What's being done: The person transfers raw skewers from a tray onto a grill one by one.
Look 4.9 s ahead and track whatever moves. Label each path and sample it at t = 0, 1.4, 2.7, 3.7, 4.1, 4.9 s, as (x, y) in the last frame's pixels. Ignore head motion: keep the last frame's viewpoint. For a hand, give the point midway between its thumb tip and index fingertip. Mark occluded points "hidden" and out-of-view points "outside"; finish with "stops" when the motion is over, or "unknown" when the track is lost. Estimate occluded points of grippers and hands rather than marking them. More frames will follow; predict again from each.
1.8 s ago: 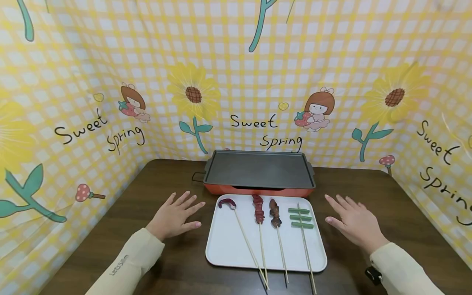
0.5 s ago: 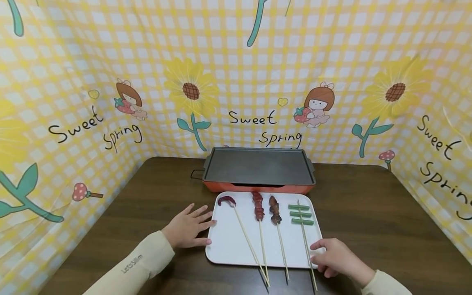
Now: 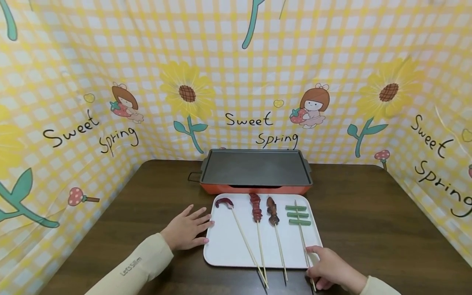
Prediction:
green vegetable skewer: (299, 223) (294, 196) (290, 170) (292, 165) stops
right hand: (297, 261) (294, 239) (283, 201) (279, 188) (280, 188) (283, 243)

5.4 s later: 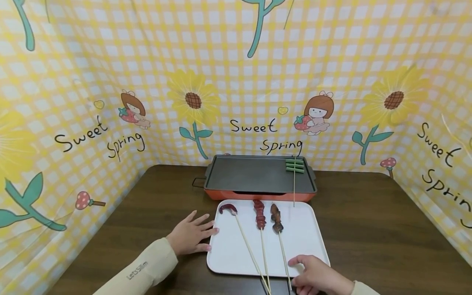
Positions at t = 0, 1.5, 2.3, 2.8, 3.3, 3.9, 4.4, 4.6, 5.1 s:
brown meat skewer: (278, 229) (276, 228) (274, 229) (272, 223) (270, 220) (262, 211) (267, 185) (271, 179) (275, 174)
right hand: (279, 275) (266, 266) (269, 270) (269, 268) (278, 263) (282, 249) (276, 220) (275, 212) (275, 201)

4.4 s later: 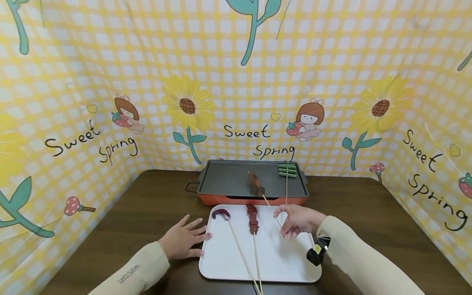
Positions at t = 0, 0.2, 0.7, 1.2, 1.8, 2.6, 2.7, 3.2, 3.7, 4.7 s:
brown meat skewer: (260, 189) (264, 183) (268, 178) (267, 169) (265, 173) (268, 176) stops
right hand: (269, 224) (268, 216) (268, 205) (260, 196) (256, 199) (257, 203) (257, 202) (252, 228) (251, 269) (243, 278)

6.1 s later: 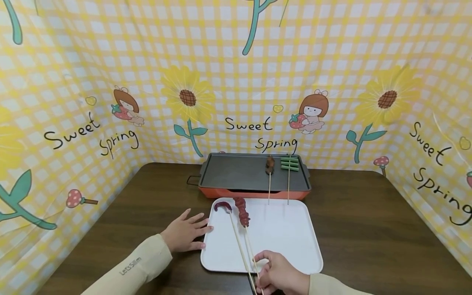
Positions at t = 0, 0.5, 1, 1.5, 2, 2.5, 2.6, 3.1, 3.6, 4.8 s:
red meat skewer: (244, 220) (244, 208) (248, 189) (248, 177) (248, 164) (255, 163) (255, 163) (253, 168) stops
right hand: (246, 272) (246, 257) (247, 232) (243, 213) (239, 196) (244, 191) (244, 191) (244, 193) (242, 197) (247, 268)

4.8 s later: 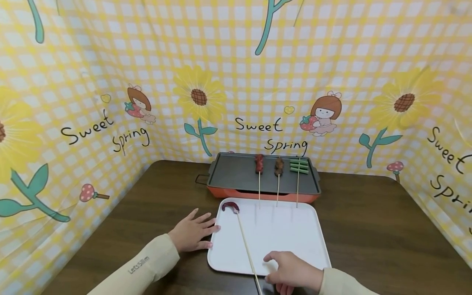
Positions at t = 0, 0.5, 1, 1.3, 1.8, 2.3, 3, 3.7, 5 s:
purple octopus tentacle skewer: (242, 230) (242, 230) (241, 230) (241, 230) (240, 230) (236, 229) (238, 207) (247, 186) (247, 172)
right hand: (254, 270) (244, 278) (241, 277) (242, 277) (245, 282) (246, 280) (237, 260) (240, 232) (236, 207)

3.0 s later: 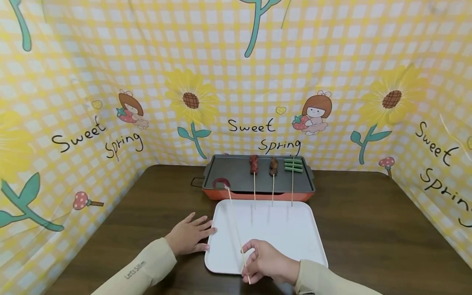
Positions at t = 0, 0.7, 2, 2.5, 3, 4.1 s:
purple octopus tentacle skewer: (233, 208) (242, 187) (241, 173) (241, 170) (240, 172) (241, 175)
right hand: (234, 261) (236, 233) (232, 208) (232, 202) stops

